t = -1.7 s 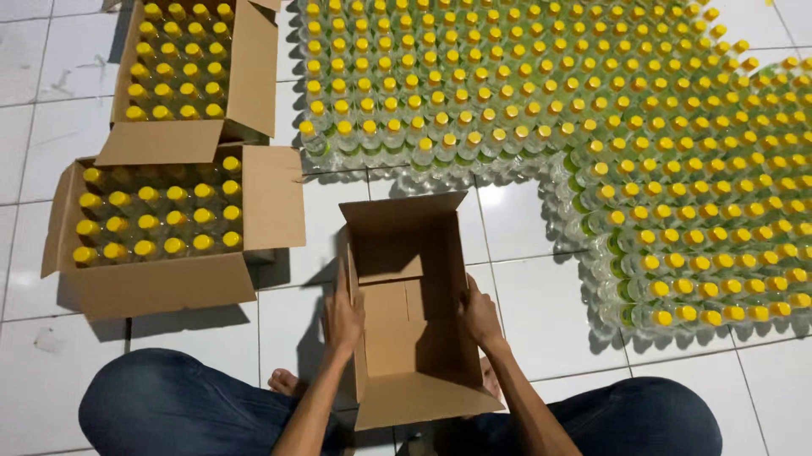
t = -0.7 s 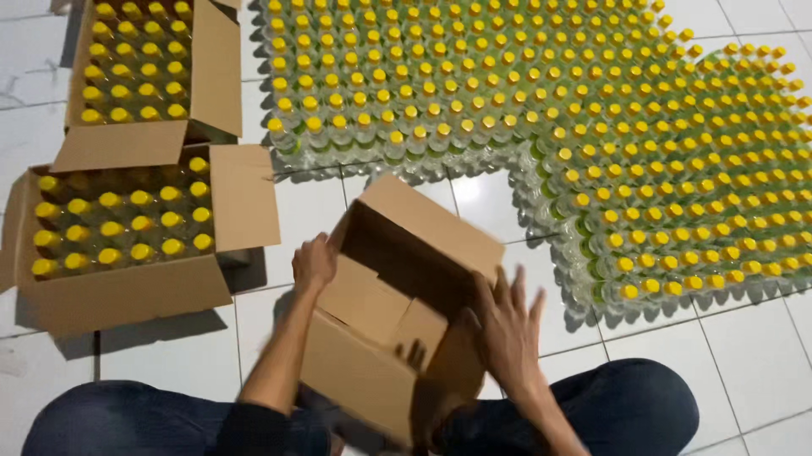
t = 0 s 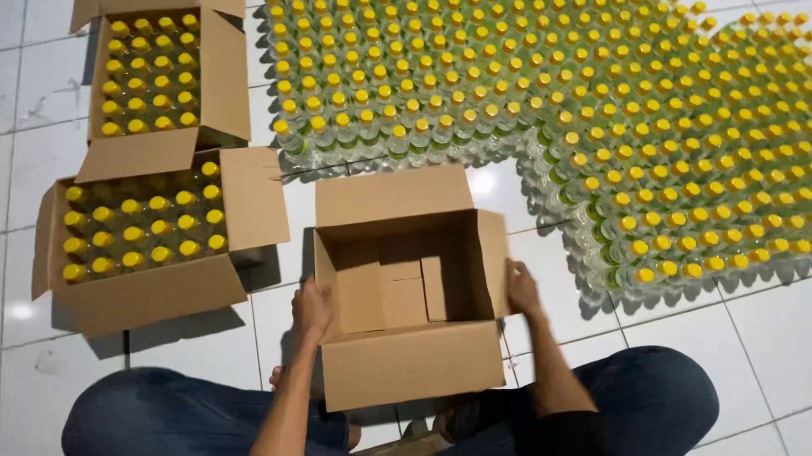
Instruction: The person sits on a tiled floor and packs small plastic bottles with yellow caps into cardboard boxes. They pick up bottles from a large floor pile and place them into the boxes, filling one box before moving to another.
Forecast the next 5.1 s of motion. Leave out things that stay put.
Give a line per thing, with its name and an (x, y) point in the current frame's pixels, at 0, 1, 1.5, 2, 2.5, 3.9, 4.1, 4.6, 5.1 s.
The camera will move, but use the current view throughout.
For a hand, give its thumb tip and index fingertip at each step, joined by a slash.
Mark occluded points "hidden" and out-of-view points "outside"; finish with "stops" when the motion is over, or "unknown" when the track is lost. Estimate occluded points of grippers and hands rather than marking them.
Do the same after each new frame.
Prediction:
small yellow-capped bottle: (634, 276) (636, 281) (545, 255) (342, 325) (344, 332) stops
small yellow-capped bottle: (631, 250) (631, 250) (631, 250) (631, 250) (631, 250) (341, 294) (340, 298) (341, 305) (341, 305)
left hand: (324, 288)/(318, 283) (316, 280)/(313, 275) stops
right hand: (508, 259)/(506, 264) (621, 273)/(639, 274) (546, 266)/(564, 259) (342, 327)/(346, 326) (519, 213)/(518, 226) (346, 303)/(352, 290) (333, 308)/(345, 298) (465, 215)/(462, 201) (609, 227)/(624, 224)

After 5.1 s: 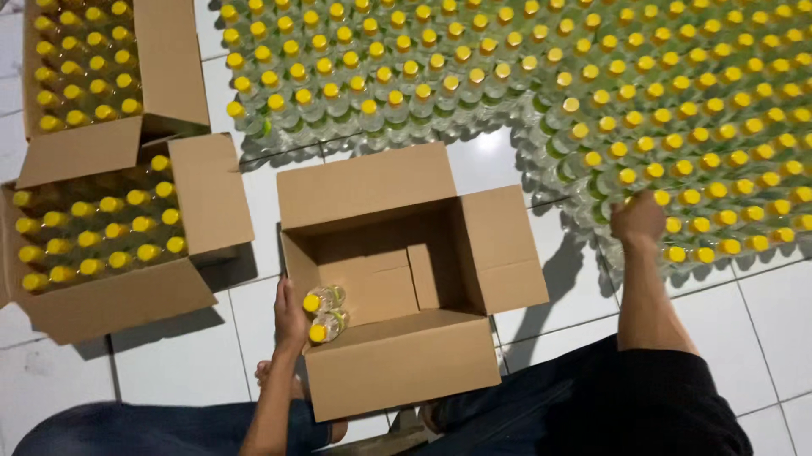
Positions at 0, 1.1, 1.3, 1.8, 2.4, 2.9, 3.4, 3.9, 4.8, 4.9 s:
small yellow-capped bottle: (617, 210) (309, 273) stops
small yellow-capped bottle: (584, 163) (584, 163) (584, 163) (588, 158) (594, 150) (366, 248) (301, 251) stops
small yellow-capped bottle: hidden hidden hidden hidden hidden (529, 152) (529, 152) (538, 146) (554, 135) (503, 167)
left hand: (287, 279)/(288, 270) (282, 284)/(290, 278) (290, 285)/(295, 278) (287, 288)/(287, 279) (284, 286)/(287, 279) (279, 286)/(285, 278) (284, 286)/(288, 280) (285, 288)/(292, 278) (292, 290)/(300, 283) (290, 288)/(292, 278)
right hand: (614, 206)/(632, 202) (301, 285)/(313, 263) (302, 290)/(311, 272) (545, 154)/(557, 144) (583, 147)/(598, 146) (374, 252)/(381, 233) (302, 264)/(298, 242) (508, 135)/(516, 118) (545, 150)/(560, 129) (505, 190)/(516, 161)

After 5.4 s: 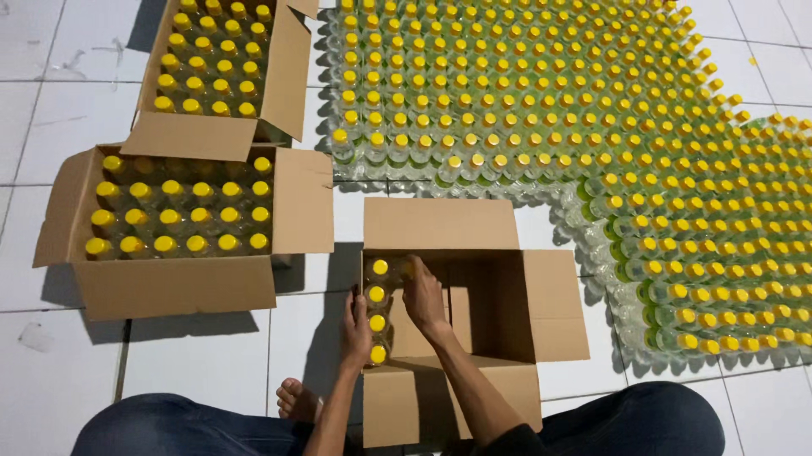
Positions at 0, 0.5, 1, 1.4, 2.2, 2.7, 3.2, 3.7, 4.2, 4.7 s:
small yellow-capped bottle: hidden hidden (630, 202) (624, 198) (569, 237) (403, 297) stops
small yellow-capped bottle: (679, 341) (679, 341) (679, 341) (679, 341) (679, 341) (679, 341) (679, 341) (683, 339) (694, 352) (502, 313)
right hand: (409, 286)/(409, 257) (413, 280)/(410, 252) (468, 241)/(470, 236) (609, 196)/(626, 191) (581, 254)/(590, 242) (399, 305)/(404, 289) (470, 295)/(474, 268) (690, 331)/(703, 332) (710, 347)/(727, 349) (520, 330)/(528, 310)

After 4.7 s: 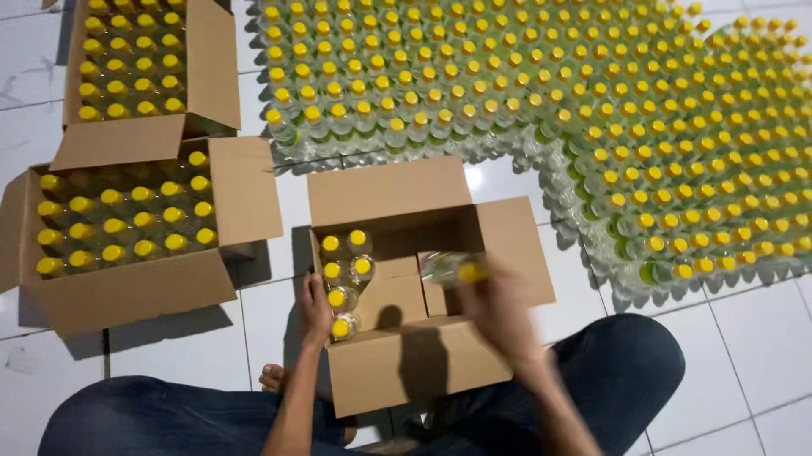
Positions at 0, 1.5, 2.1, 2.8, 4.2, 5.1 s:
small yellow-capped bottle: (448, 269) (360, 294) stops
small yellow-capped bottle: hidden (609, 207) (610, 160) (366, 316) (362, 322) (362, 322)
small yellow-capped bottle: hidden hidden hidden hidden (615, 155) (379, 242)
right hand: (460, 282)/(467, 261) (604, 198)/(615, 197) (624, 169)/(641, 163) (378, 326)/(363, 307) (609, 151)/(623, 145) (382, 257)/(374, 229)

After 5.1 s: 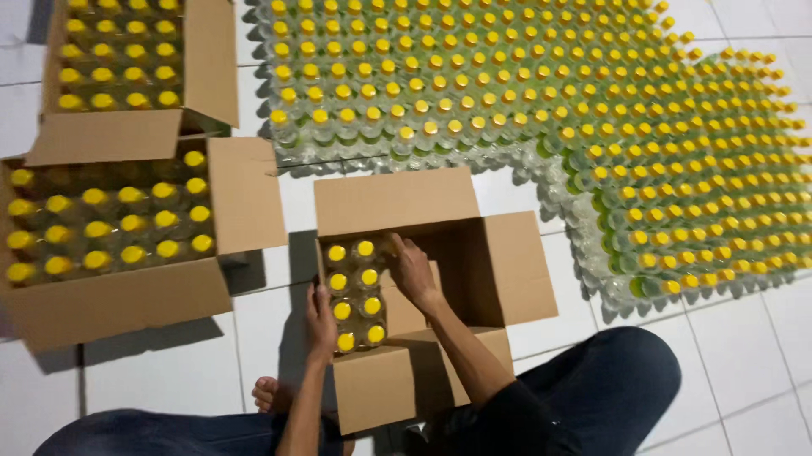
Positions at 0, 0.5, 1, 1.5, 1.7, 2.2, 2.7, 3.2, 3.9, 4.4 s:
small yellow-capped bottle: hidden hidden (592, 181) (563, 211) (440, 270) (394, 271) stops
small yellow-capped bottle: hidden hidden hidden hidden hidden hidden hidden (581, 160) (512, 246) (398, 296)
right hand: (396, 265)/(389, 237) (575, 165)/(587, 160) (588, 174)/(600, 173) (570, 210)/(586, 198) (442, 270)/(452, 257) (388, 277)/(393, 254) (538, 171)/(544, 166) (582, 155)/(594, 155) (524, 248)/(533, 239) (391, 306)/(397, 291)

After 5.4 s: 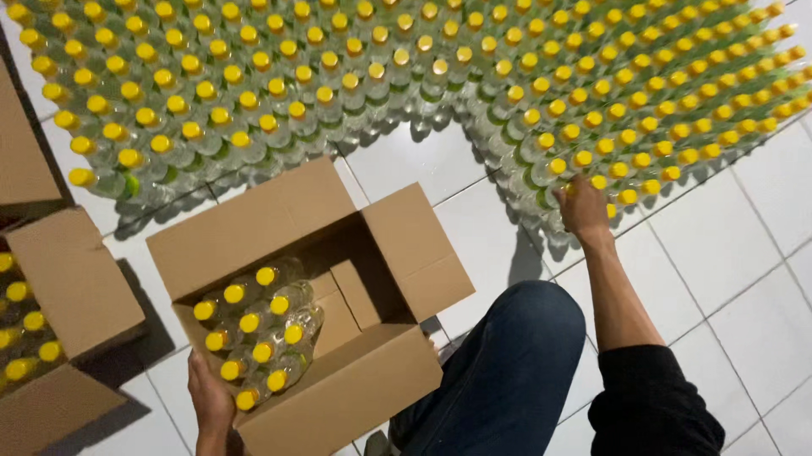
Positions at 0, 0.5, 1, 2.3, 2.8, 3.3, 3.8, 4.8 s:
small yellow-capped bottle: (562, 194) (575, 209) (340, 353) (314, 360) stops
small yellow-capped bottle: (540, 287) (540, 287) (540, 287) (609, 217) (608, 219) (375, 304) (340, 340) (329, 348)
right hand: (555, 190)/(570, 186) (569, 205)/(590, 200) (357, 358)/(367, 325) (600, 198)/(628, 196) (609, 217)/(626, 211) (397, 318)/(405, 292) (347, 338)/(336, 327) (539, 171)/(552, 164)

